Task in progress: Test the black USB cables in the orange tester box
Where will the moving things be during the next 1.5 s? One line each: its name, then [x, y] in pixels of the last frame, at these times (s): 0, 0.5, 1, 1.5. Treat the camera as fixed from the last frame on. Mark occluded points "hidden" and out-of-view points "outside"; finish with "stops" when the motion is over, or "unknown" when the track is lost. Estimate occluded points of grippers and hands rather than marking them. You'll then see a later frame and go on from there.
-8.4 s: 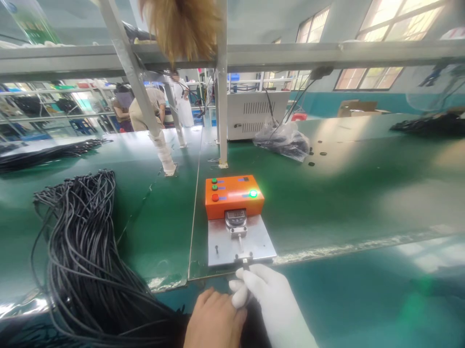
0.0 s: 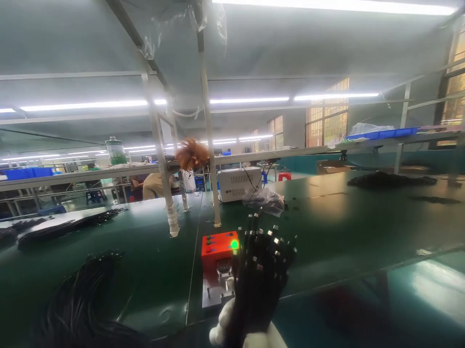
bundle of black USB cables: hidden [229, 272] [243, 294] [219, 292]

